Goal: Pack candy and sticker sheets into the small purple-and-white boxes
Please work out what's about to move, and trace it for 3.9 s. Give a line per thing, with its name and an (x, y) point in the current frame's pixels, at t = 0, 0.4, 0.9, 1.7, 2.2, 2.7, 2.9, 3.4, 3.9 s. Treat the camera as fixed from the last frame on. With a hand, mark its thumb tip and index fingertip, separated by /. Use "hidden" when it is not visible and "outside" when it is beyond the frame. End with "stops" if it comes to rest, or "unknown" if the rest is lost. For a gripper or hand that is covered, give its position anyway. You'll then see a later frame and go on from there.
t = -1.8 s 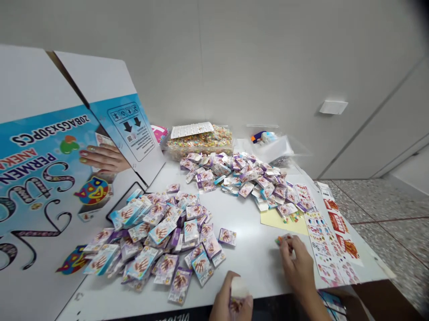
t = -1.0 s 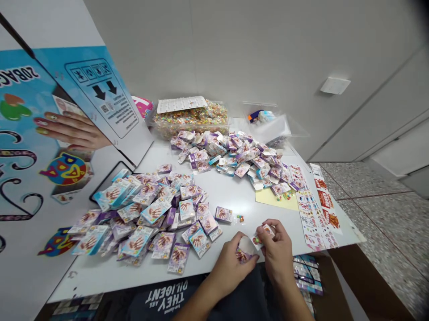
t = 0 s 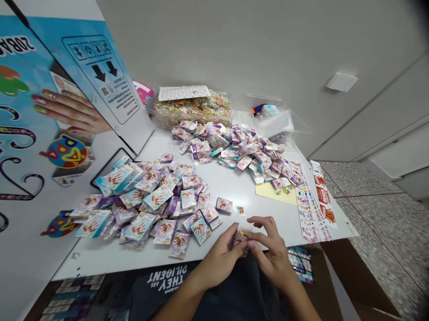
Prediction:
small purple-and-white box: (241, 240) (237, 248) (234, 244) (230, 250) (234, 246) (234, 252) (233, 258) (216, 243) hidden
left hand: (250, 242)/(250, 237) (236, 229)/(242, 230) (240, 234)/(239, 233) (227, 227)/(235, 236) (240, 239)/(239, 232) (238, 250)/(243, 236) (238, 251)/(242, 242) (225, 235)/(221, 233) (214, 207)/(215, 206)
right hand: (251, 239)/(243, 236) (247, 242)/(238, 242) (242, 247)/(235, 242) (236, 237)/(235, 240) (245, 241)/(242, 240) (246, 249)/(242, 240) (247, 252)/(241, 246) (239, 244)/(232, 237) (301, 189)/(297, 191)

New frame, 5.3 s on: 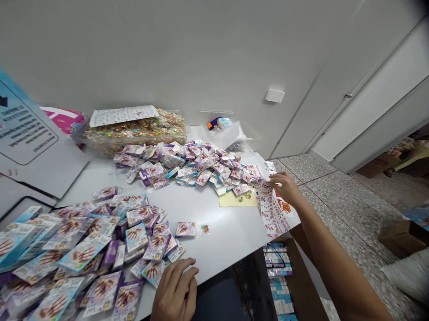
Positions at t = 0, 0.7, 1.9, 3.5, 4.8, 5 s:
small colorful candy packet: (204, 229) (204, 229) (204, 229) (204, 229) (217, 251) (216, 262)
nail sticker sheet: (266, 189) (208, 260) (206, 276) (212, 224) (227, 245) (224, 253)
small purple-and-white box: hidden hidden hidden (173, 171) (210, 272) (211, 276)
left hand: (189, 274)/(200, 273) (198, 243)/(215, 240) (203, 266)/(208, 273) (178, 173)/(171, 171) (228, 275)/(218, 262) (226, 282)/(220, 267)
right hand: (268, 183)/(266, 186) (213, 302)/(201, 275) (215, 271)/(205, 266) (209, 230)/(204, 228) (227, 247)/(224, 238) (221, 256)/(216, 242)

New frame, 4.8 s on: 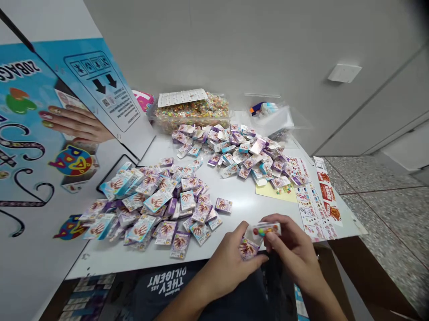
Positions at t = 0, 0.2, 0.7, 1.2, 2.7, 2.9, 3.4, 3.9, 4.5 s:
small colorful candy packet: (259, 232) (256, 240) hidden hidden hidden hidden hidden hidden hidden
small purple-and-white box: (249, 247) (249, 251) (240, 238) (231, 242) (231, 247) (230, 250) (230, 247) (222, 254) hidden
left hand: (267, 257)/(256, 242) (264, 261)/(257, 247) (251, 239)/(251, 236) (236, 230)/(235, 236) (233, 233)/(236, 238) (230, 234)/(234, 236) (235, 248)/(238, 232) (226, 248)/(231, 241) (206, 225)/(205, 206)
right hand: (270, 231)/(267, 222) (262, 238)/(257, 223) (247, 244)/(236, 226) (235, 244)/(227, 233) (234, 239)/(237, 248) (237, 242)/(237, 248) (242, 244)/(239, 241) (232, 250)/(228, 245) (236, 232)/(237, 223)

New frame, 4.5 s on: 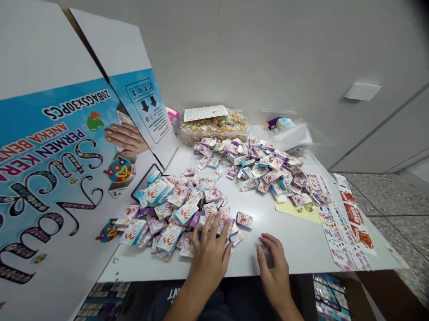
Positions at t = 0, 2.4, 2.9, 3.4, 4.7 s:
right hand: (260, 249)/(260, 239) (217, 174)/(216, 173) (219, 175)/(218, 176) (224, 174)/(221, 171) (286, 240)/(286, 233)

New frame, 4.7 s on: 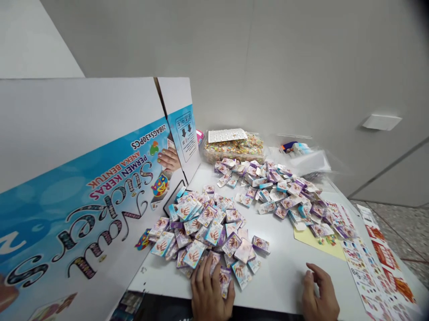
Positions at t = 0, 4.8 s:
right hand: (308, 273)/(307, 266) (249, 192)/(245, 185)

